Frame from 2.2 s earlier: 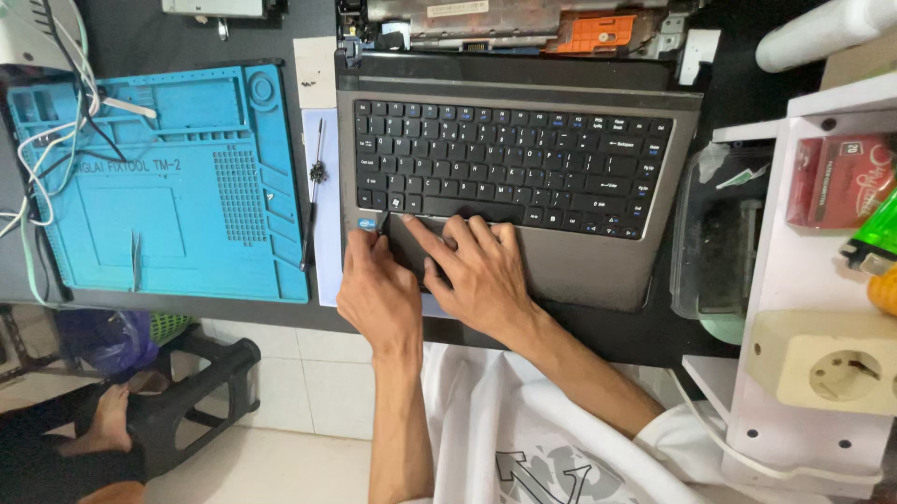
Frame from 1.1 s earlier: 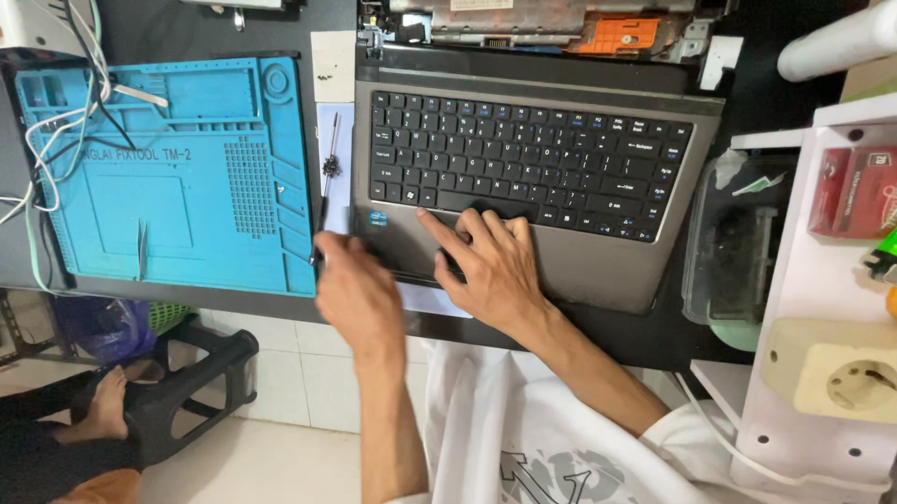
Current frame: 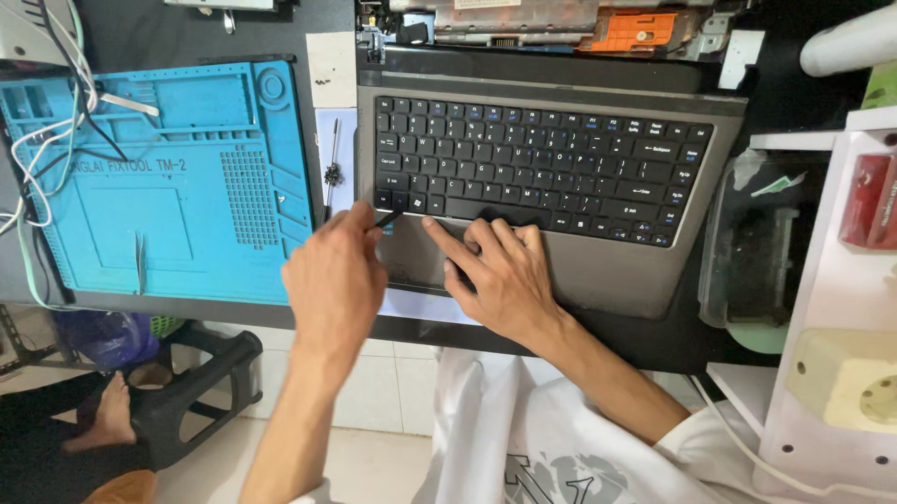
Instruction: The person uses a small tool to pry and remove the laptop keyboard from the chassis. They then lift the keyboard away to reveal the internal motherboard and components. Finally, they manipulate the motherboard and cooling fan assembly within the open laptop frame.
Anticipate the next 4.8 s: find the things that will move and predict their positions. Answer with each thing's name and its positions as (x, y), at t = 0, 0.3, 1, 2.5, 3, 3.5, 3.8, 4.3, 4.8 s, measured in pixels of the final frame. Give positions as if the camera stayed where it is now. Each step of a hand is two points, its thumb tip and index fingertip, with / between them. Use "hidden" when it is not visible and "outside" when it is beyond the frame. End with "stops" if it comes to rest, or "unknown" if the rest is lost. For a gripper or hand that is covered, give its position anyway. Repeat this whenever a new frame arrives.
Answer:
thin black pointed spudger: (384, 221) (390, 230) (386, 228) (391, 226) (385, 227) (316, 234) (371, 260) (355, 241) (358, 226)
left hand: (368, 235)/(364, 236) (384, 249)/(385, 253) (376, 237)/(373, 243) (385, 235)/(382, 248) (383, 234)/(378, 246) (318, 236)/(316, 245) (381, 255)/(374, 242) (344, 247)/(340, 242) (353, 225)/(357, 216)
right hand: (450, 263)/(426, 221) (448, 267)/(425, 224) (447, 269)/(423, 228) (461, 89)/(474, 46) (459, 92)/(475, 54) (456, 94)/(475, 56) (462, 92)/(481, 53) stops

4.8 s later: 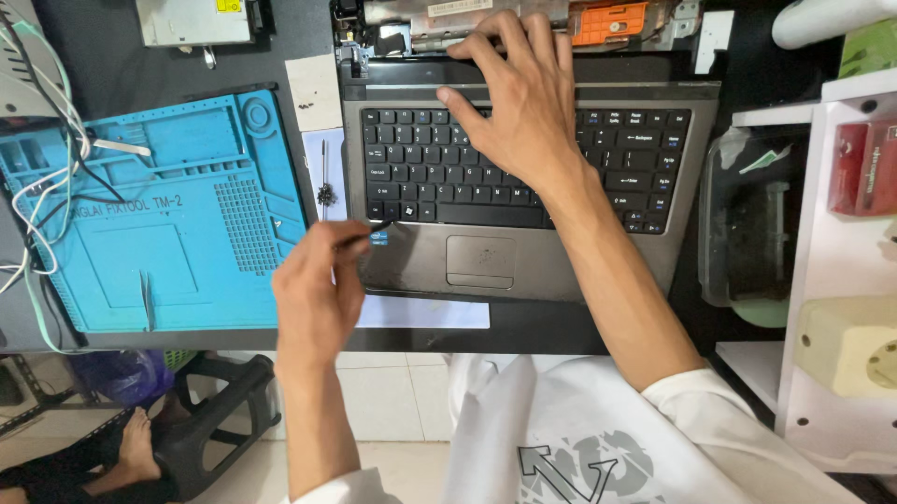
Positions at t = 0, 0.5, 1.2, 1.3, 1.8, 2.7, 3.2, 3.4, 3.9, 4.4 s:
thin black pointed spudger: (359, 238) (374, 175) (402, 262) (397, 260) (380, 275) (409, 268) (361, 233) (362, 202) (381, 166) (371, 175)
left hand: (353, 238)/(357, 229) (370, 177)/(369, 175) (397, 278)/(401, 276) (396, 279)/(397, 283) (378, 291)/(378, 289) (402, 294)/(408, 291) (359, 238)/(362, 228) (362, 199)/(365, 200) (383, 148)/(379, 156) (372, 179)/(373, 175)

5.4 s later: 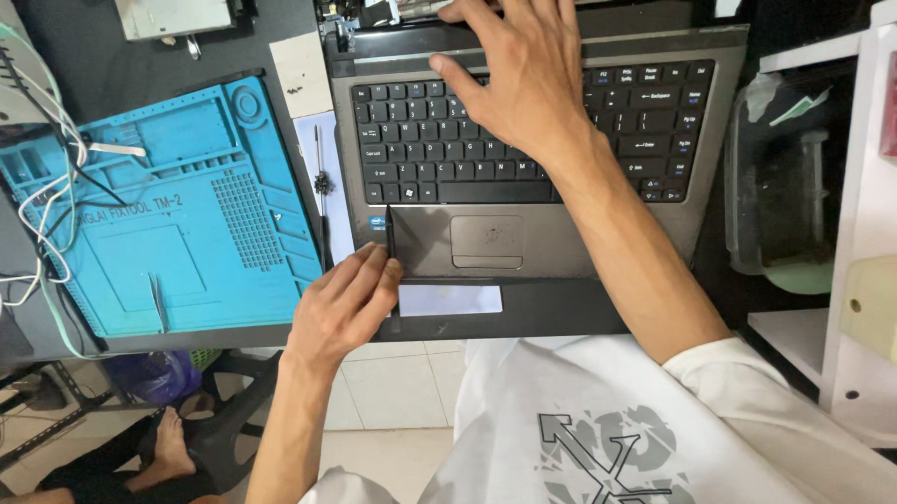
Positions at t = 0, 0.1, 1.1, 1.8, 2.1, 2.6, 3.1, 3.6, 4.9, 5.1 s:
thin black pointed spudger: (391, 252) (383, 259) (326, 212) (369, 140) (373, 140) (332, 157) (339, 157) (326, 187) (407, 235) (408, 238)
left hand: (388, 262)/(389, 264) (380, 263)/(376, 266) (337, 218)/(334, 211) (380, 149)/(375, 149) (378, 150)/(376, 146) (348, 166)/(342, 168) (355, 159)/(349, 159) (343, 194)/(342, 195) (392, 248)/(395, 200) (395, 250)/(397, 202)
right hand: (448, 64)/(459, 20) (444, 65)/(454, 24) (447, 62)/(457, 18) (442, 74)/(455, 28) (438, 76)/(457, 31) (437, 90)/(456, 19) stops

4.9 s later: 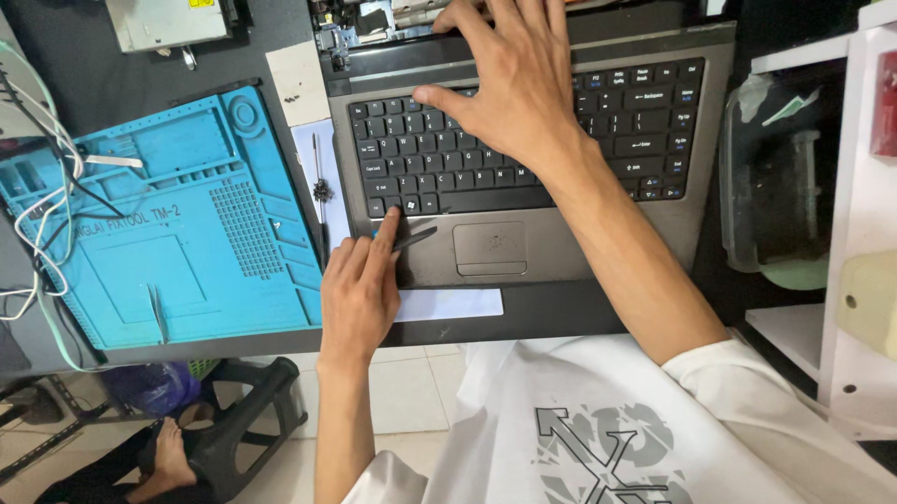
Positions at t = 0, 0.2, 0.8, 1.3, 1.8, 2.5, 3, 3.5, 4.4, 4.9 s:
thin black pointed spudger: (404, 242) (405, 245) (402, 256) (252, 274) (252, 259) (298, 257) stops
black flat-tipped pry tool: (214, 91) (214, 91) (214, 91) (214, 91) (214, 91) (232, 94) (308, 199) (327, 208) (338, 176) (354, 162)
left hand: (389, 254)/(392, 208) (393, 256)/(394, 210) (399, 260)/(385, 218) (269, 285)/(253, 264) (267, 264)/(263, 269) (243, 111)/(235, 87) (288, 197)/(280, 186) (295, 199)/(285, 193) (319, 147)/(316, 139) (343, 130)/(341, 120)
right hand: (426, 97)/(452, 37) (429, 98)/(454, 43) (435, 105)/(458, 49) (445, 278)/(428, 212) (464, 304)/(445, 255) (471, 300)/(457, 257) (469, 295)/(457, 253) (466, 296)/(456, 252) (456, 298)/(451, 255) unknown

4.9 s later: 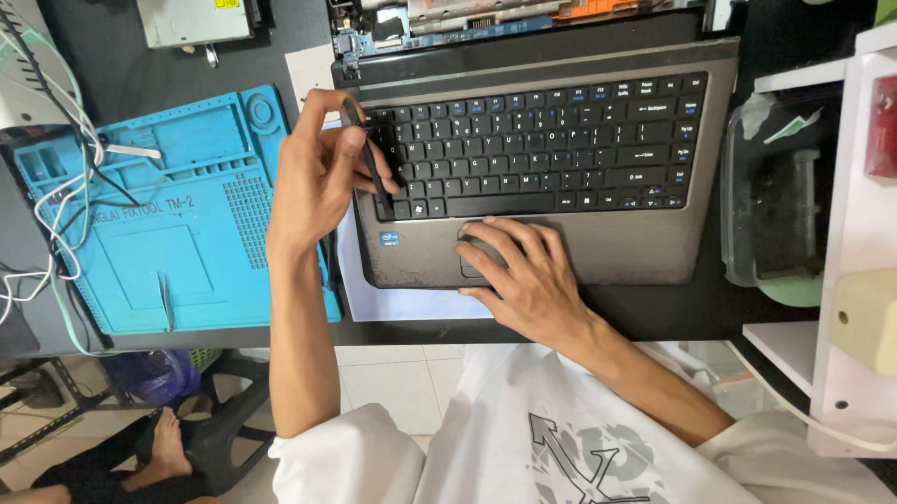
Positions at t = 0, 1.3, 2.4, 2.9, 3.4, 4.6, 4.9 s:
black flat-tipped pry tool: (367, 157) (397, 250) (360, 237) (348, 170) (360, 211) (428, 241) (427, 240)
left hand: (358, 124)/(357, 114) (398, 294)/(402, 276) (319, 254)/(319, 251) (332, 144)/(338, 147) (334, 207)/(332, 204) (431, 282)/(439, 283) (425, 279)/(431, 283)

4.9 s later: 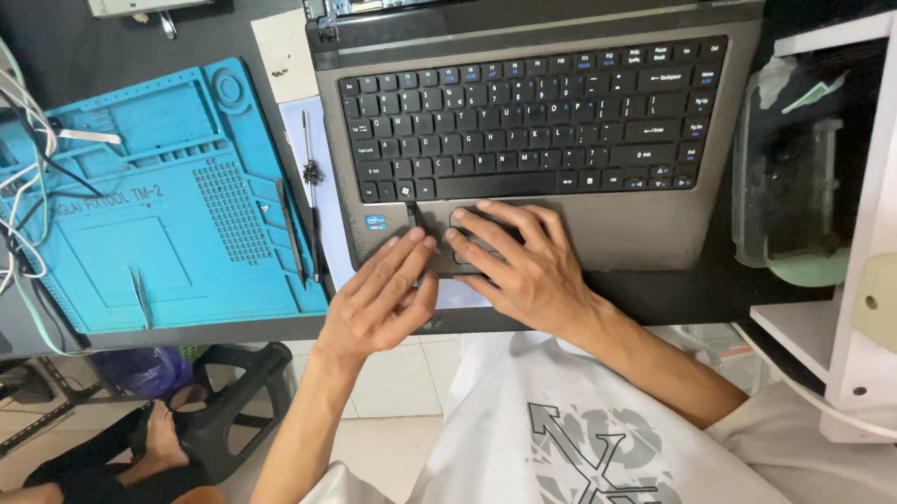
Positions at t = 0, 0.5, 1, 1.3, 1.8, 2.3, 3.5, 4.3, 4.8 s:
black flat-tipped pry tool: (418, 228) (359, 201) (395, 149) (296, 195) (345, 213) (345, 225) (372, 142) (366, 134) (355, 234)
left hand: (418, 268)/(424, 273) (338, 183)/(360, 188) (387, 127)/(389, 138) (284, 175)/(303, 186) (330, 207)/(339, 209) (340, 219)/(351, 217) (372, 132)/(375, 130) (368, 112)/(374, 117) (352, 234)/(371, 211)

